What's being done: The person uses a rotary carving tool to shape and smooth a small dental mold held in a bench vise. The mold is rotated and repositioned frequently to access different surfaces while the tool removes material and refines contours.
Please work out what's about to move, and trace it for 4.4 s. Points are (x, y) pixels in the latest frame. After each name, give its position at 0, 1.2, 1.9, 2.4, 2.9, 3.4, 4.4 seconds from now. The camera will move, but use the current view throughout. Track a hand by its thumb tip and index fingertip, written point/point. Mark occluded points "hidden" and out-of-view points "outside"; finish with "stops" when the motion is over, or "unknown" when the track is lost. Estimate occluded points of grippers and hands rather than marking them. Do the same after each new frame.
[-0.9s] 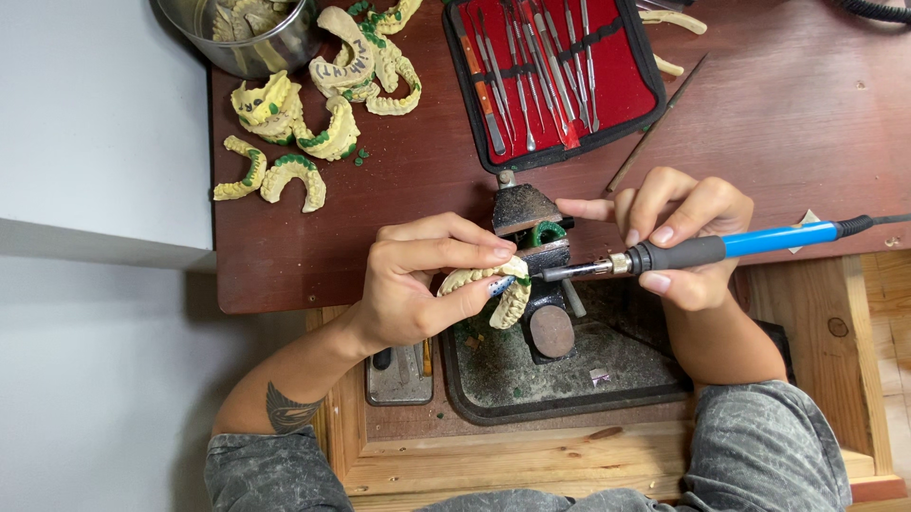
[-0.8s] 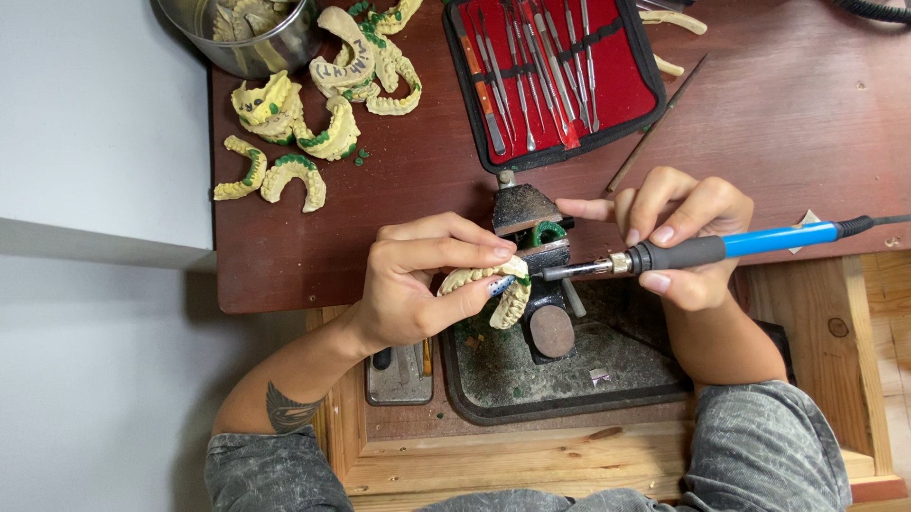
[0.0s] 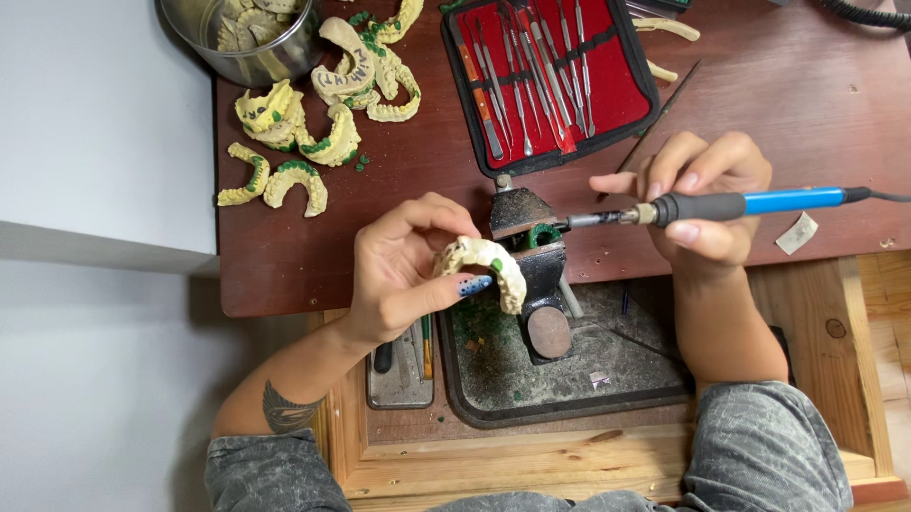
cream dental mold with green wax spot: (487, 262) (462, 269) (505, 304) stops
blue-handled soldering iron tool: (723, 206) (721, 194) (722, 194) (724, 193) (728, 194) (709, 257) (706, 259)
left hand: (469, 285)/(468, 236) (411, 309)/(437, 277) (523, 341)/(513, 278) (530, 333)/(517, 270) (532, 342)/(516, 270) (530, 341)/(510, 264) (530, 341)/(510, 261)
right hand: (675, 223)/(690, 189) (662, 213)/(670, 184) (663, 211)/(671, 183) (663, 211)/(671, 183) (679, 212)/(681, 182) (660, 284)/(674, 249) (657, 288)/(669, 257)

